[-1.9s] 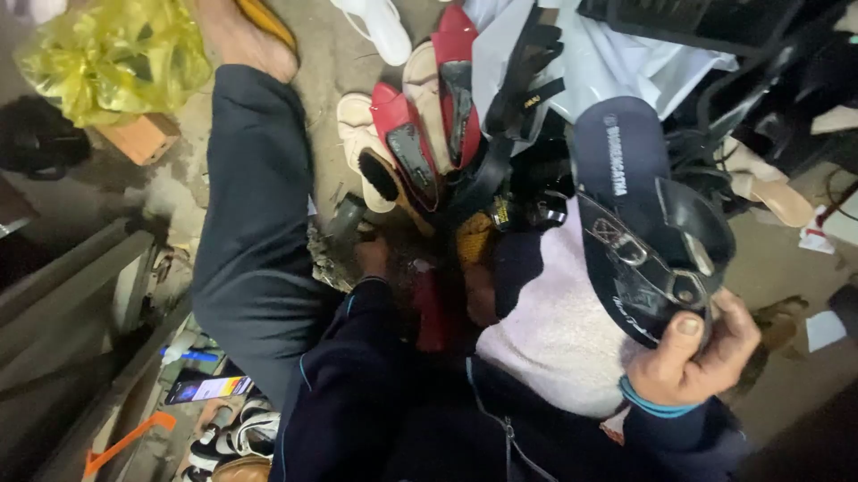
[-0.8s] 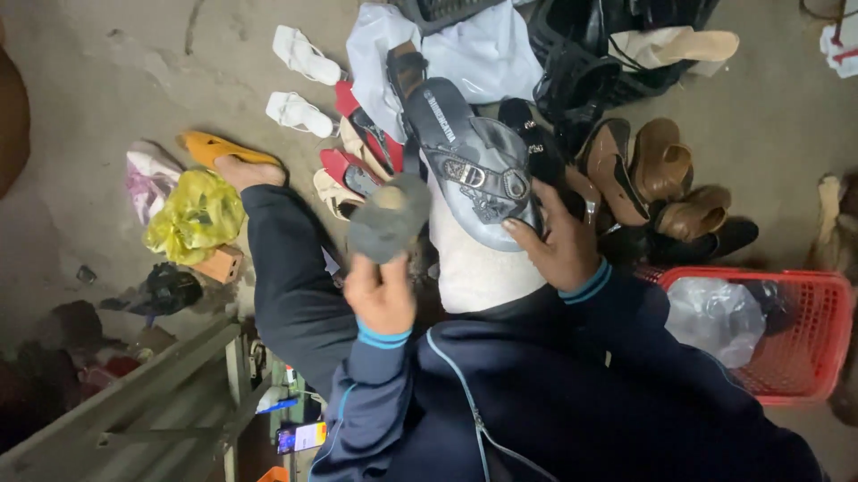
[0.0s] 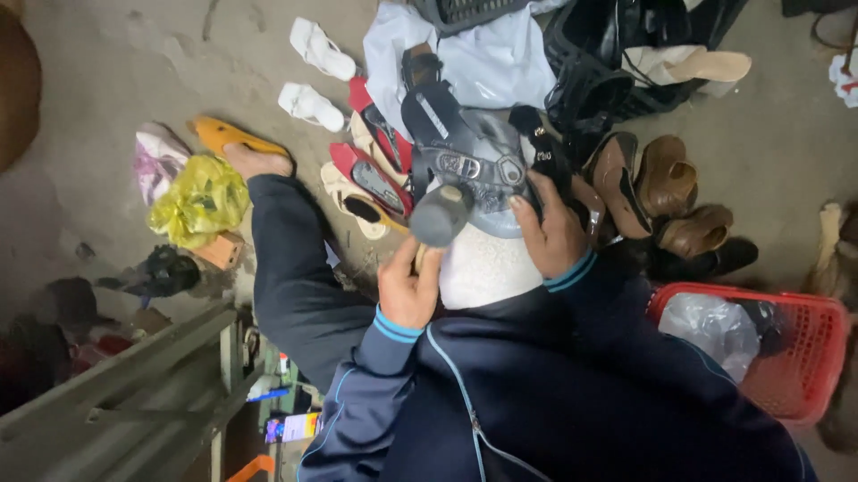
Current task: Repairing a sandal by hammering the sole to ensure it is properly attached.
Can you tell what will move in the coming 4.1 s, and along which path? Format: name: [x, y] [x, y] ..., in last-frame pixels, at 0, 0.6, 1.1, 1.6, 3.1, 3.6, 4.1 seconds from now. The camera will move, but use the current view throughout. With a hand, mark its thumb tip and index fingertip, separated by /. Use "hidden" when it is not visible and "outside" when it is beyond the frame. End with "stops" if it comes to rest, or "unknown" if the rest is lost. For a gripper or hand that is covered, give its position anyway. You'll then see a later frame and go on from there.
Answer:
rubber mallet with wooden handle: [437, 222] [449, 227] [434, 221] [455, 234] [430, 218] [423, 200] [385, 190]
black thong sandal with buckle: [469, 158] [474, 164] [496, 116] [514, 113] [525, 178] [506, 202] [474, 217]
left hand: [431, 247]/[433, 245] [446, 249]/[444, 231] [428, 250]/[432, 235] [445, 261]/[443, 241] [424, 246]/[415, 227] [427, 226]/[422, 218] [393, 219]/[409, 233]
right hand: [515, 200]/[526, 173] [453, 142]/[472, 123] [509, 83]/[533, 75] [530, 103]/[547, 99] [568, 156]/[594, 118] [538, 192]/[563, 169] [506, 204]/[518, 203]

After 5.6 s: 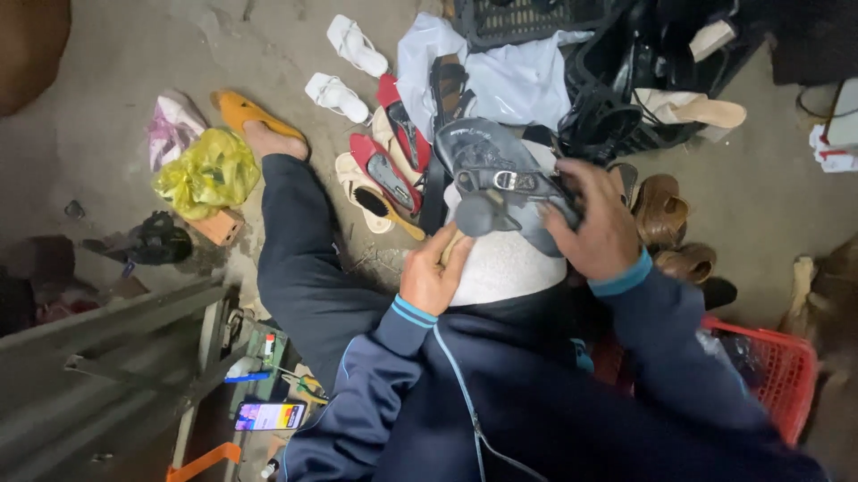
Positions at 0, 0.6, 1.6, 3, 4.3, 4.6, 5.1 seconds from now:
rubber mallet with wooden handle: [475, 218] [448, 186] [457, 169] [467, 153] [468, 171] [464, 176] [475, 195]
black thong sandal with buckle: [509, 185] [520, 222] [521, 210] [523, 198] [523, 180] [526, 175] [524, 163]
left hand: [474, 237]/[460, 218] [446, 209]/[440, 189] [454, 191]/[452, 175] [466, 176]/[453, 151] [459, 197]/[450, 179] [459, 200]/[452, 182] [470, 220]/[469, 207]
right hand: [550, 207]/[561, 162] [524, 236]/[541, 213] [549, 204]/[547, 186] [525, 212]/[535, 186] [505, 169]/[556, 147] [510, 161]/[563, 147] [517, 151]/[545, 153]

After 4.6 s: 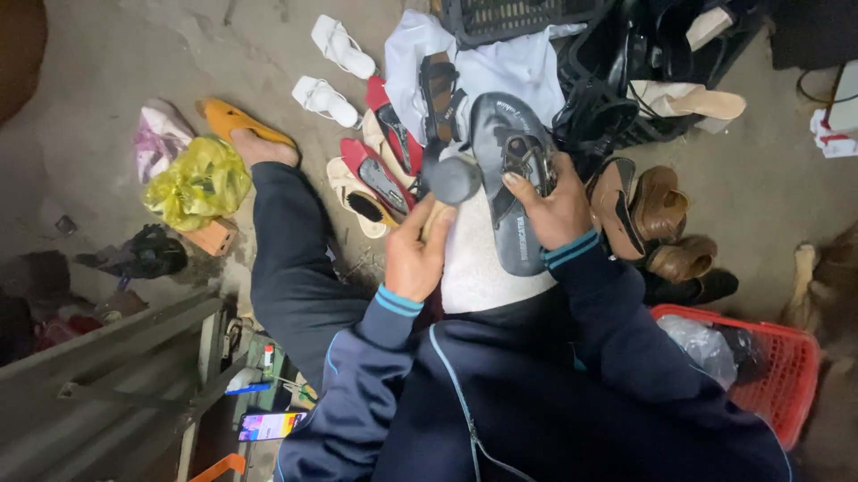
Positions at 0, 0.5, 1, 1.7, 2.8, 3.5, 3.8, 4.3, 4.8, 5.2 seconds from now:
rubber mallet with wooden handle: [452, 186] [464, 204] [454, 222] [459, 217] [461, 228] [451, 226] [457, 230] [446, 223] [458, 224] [470, 212]
black thong sandal with buckle: [516, 181] [514, 167] [519, 161] [523, 126] [534, 135] [544, 137] [546, 141] [543, 151] [540, 176] [528, 183]
left hand: [447, 212]/[440, 192] [461, 230]/[459, 216] [445, 255]/[443, 272] [453, 243]/[449, 224] [459, 251]/[448, 227] [447, 252]/[443, 223] [447, 260]/[446, 233] [441, 250]/[432, 229] [451, 248]/[440, 224] [462, 235]/[448, 210]
right hand: [499, 168]/[554, 149] [506, 156]/[535, 155] [510, 153]/[543, 146] [515, 118]/[553, 110] [502, 152]/[559, 120] [588, 92]/[601, 82] [598, 104]/[607, 99] [578, 129]/[590, 117] [562, 169]/[607, 110] [557, 163]/[582, 122]

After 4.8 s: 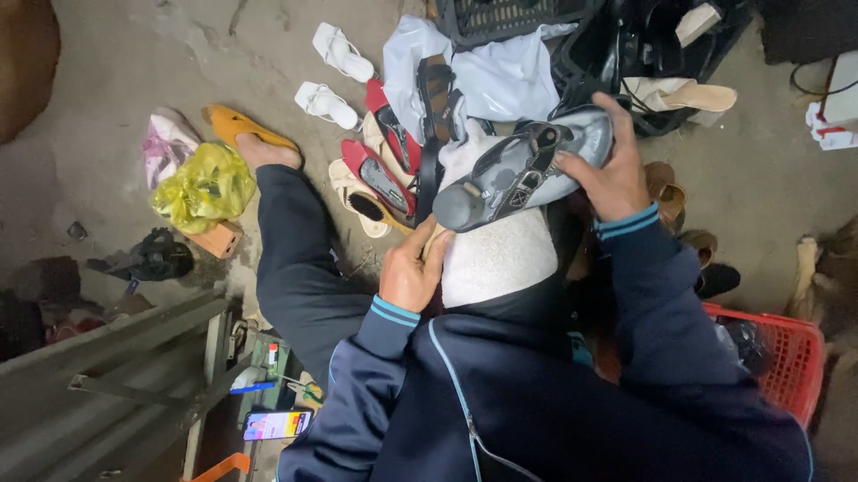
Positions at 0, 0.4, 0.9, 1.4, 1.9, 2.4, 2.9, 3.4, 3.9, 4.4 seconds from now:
rubber mallet with wooden handle: [454, 212] [465, 198] [459, 200] [414, 195] [417, 189] [436, 186] [458, 204] [455, 205] [449, 216] [459, 217]
black thong sandal with buckle: [534, 163] [522, 171] [520, 177] [516, 197] [526, 180] [499, 150] [489, 150] [490, 150] [485, 152] [482, 150]
left hand: [448, 234]/[437, 213] [458, 220]/[444, 197] [453, 220]/[443, 200] [409, 224]/[404, 202] [417, 216]/[420, 214] [435, 213]/[428, 201] [457, 227]/[442, 209] [450, 232]/[444, 211] [447, 240]/[442, 216] [451, 240]/[444, 218]
right hand: [554, 155]/[596, 97] [549, 150]/[573, 110] [548, 166]/[574, 128] [560, 199]/[565, 166] [569, 193]/[581, 161] [533, 175]/[551, 154] [521, 176]/[537, 161] [526, 200]/[538, 156] [530, 200]/[533, 169] [526, 195]/[529, 166]

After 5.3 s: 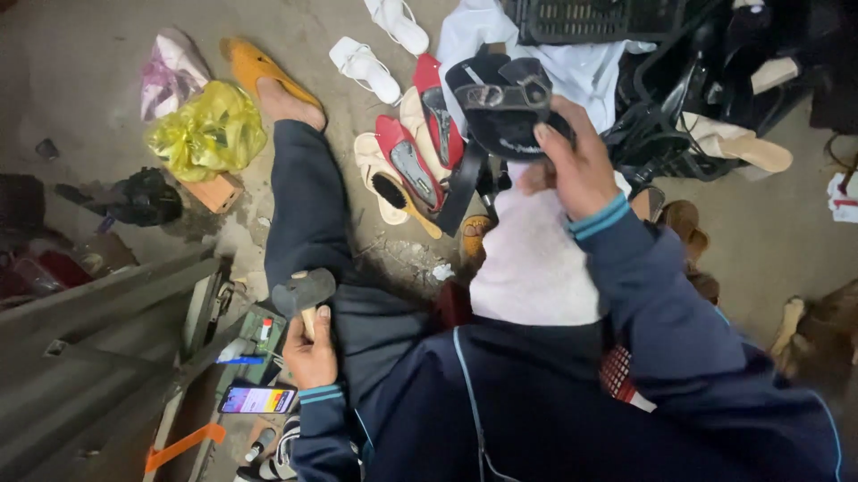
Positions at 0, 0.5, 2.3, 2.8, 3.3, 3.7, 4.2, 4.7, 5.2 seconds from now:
rubber mallet with wooden handle: [304, 297] [297, 286] hidden hidden [290, 272] [342, 241] [541, 257] [575, 260] [557, 260]
black thong sandal with buckle: [503, 104] [463, 50] [465, 68] stops
black thong sandal with buckle: hidden hidden hidden hidden [641, 113] [567, 212] [557, 210] [533, 214] [542, 226]
left hand: [323, 314]/[320, 321] [313, 299]/[314, 325] [315, 122]/[317, 137] [338, 86]/[343, 107] [305, 284]/[307, 310] [343, 258]/[353, 290] [523, 278]/[526, 263] [554, 289]/[558, 259] [538, 286]/[529, 255]
right hand: [540, 128]/[549, 99] [469, 69]/[485, 35] unknown

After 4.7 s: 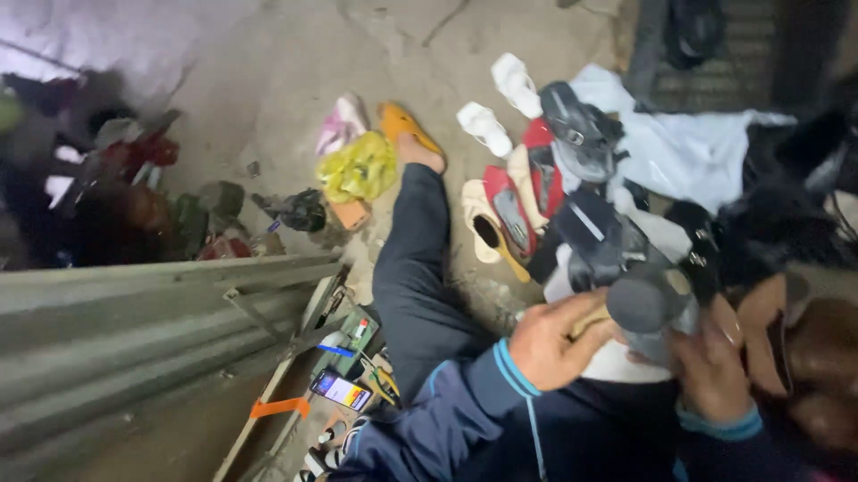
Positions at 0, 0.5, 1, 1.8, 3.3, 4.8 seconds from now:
rubber mallet with wooden handle: [641, 303] [628, 305] [619, 303] [606, 275] [576, 245] [575, 258]
black thong sandal with buckle: [619, 268] [627, 280] [609, 280] [646, 304] [661, 310] [700, 321]
left hand: [615, 324]/[625, 300] [604, 324]/[601, 298] [596, 327]/[598, 295] [589, 301]/[580, 269] [567, 273]/[570, 252] [567, 283]/[564, 264]
right hand: [669, 332]/[664, 298] [663, 334]/[670, 295] [669, 317]/[667, 307] [705, 337]/[697, 333] [730, 351]/[730, 329] [784, 355]/[770, 345]

